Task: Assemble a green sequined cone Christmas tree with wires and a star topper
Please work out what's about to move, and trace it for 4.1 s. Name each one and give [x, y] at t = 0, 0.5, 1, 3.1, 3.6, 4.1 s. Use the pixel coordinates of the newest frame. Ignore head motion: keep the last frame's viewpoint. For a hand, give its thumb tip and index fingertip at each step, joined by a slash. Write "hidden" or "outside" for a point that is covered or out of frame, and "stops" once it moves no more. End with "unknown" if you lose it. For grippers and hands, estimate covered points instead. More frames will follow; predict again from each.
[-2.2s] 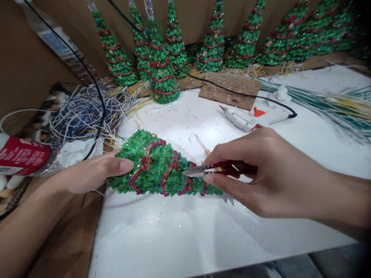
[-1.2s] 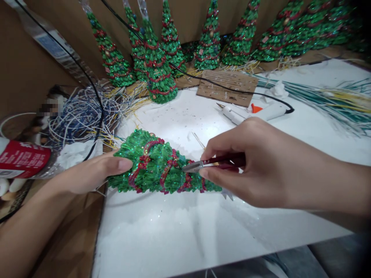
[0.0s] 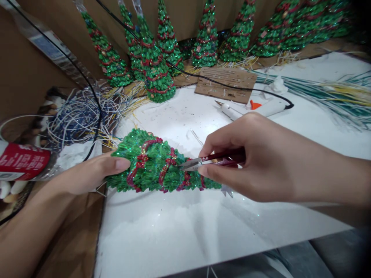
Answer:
left hand: [130, 166]/[103, 183] [130, 164]/[117, 185] [129, 164]/[117, 183] unknown
right hand: [209, 168]/[213, 174] [209, 167]/[216, 173] [209, 166]/[213, 173] [210, 169]/[219, 172] [210, 169]/[220, 173] [210, 170]/[222, 174]

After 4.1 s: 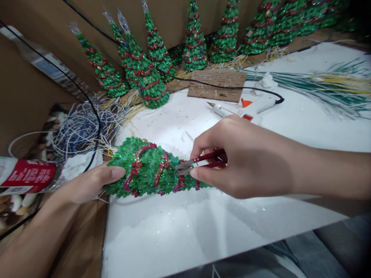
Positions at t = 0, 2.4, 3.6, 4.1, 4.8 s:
green sequined Christmas tree: [152, 171] [159, 174] hidden [146, 181] [144, 180]
red-handled thread snips: [203, 161] [239, 148] [234, 152] [230, 147] [232, 144]
left hand: [120, 174]/[118, 188] [133, 168]/[155, 165] unknown
right hand: [201, 171]/[211, 173] [237, 151]/[235, 150] [232, 153]/[232, 156] [223, 152]/[229, 153] [225, 147]/[225, 145]

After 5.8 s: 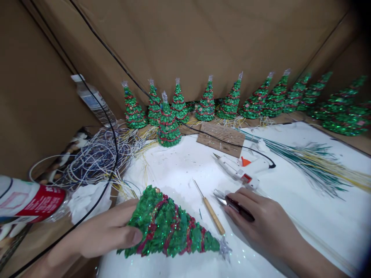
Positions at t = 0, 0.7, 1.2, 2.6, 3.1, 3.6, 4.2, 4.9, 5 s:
green sequined Christmas tree: [168, 228] [167, 231] hidden [159, 230] [159, 225] [162, 226] [164, 226] [163, 223] [163, 222]
red-handled thread snips: [234, 206] [230, 207] hidden [212, 158] [202, 166] [203, 166] [216, 207] [203, 256] [203, 255]
right hand: [230, 206]/[225, 200] [225, 210]/[216, 196] unknown

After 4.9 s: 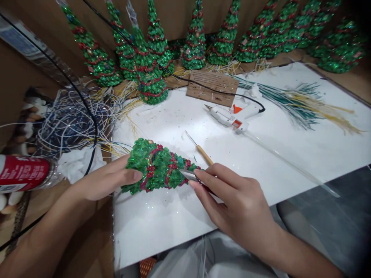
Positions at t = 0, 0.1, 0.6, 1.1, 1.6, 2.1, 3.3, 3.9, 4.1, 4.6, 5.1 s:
left hand: [142, 171]/[150, 172] [141, 171]/[152, 171] [140, 172]/[151, 168] [142, 172]/[152, 167] [142, 172]/[154, 167] [142, 172]/[153, 166] [139, 175]/[153, 164] [140, 175]/[153, 169] [139, 175]/[152, 168] [139, 174]/[151, 167] [140, 175]/[155, 162]
right hand: [196, 185]/[194, 179] [193, 184]/[193, 178] [194, 184]/[193, 175] [194, 183]/[194, 175] [195, 183]/[195, 176] [195, 182]/[195, 174] [197, 184]/[196, 172] [194, 184]/[195, 171] [194, 184]/[194, 172] [197, 184]/[198, 173] [196, 183]/[195, 175]

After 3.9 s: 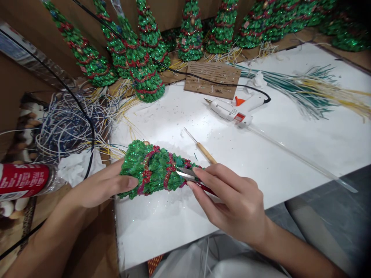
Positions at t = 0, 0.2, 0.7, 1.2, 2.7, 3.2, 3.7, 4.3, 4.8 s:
left hand: [137, 178]/[152, 170] [136, 178]/[151, 169] [136, 177]/[150, 168] [137, 179]/[154, 163] [138, 179]/[149, 177] [137, 180]/[153, 171] [137, 180]/[152, 172] [137, 178]/[151, 170] [136, 181]/[147, 176]

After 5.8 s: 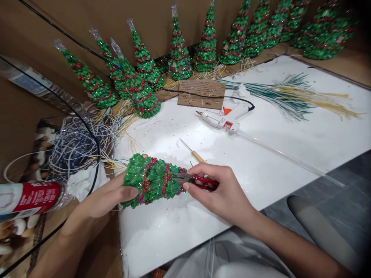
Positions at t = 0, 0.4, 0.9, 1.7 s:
red-handled thread snips: [195, 181] [196, 181] [195, 181] [228, 153]
left hand: [136, 189]/[148, 182] [137, 189]/[149, 179] [136, 190]/[149, 182] [137, 192]/[147, 191]
right hand: [187, 185]/[185, 182] [187, 186]/[184, 183] [186, 186]/[183, 184] [216, 154]/[217, 147]

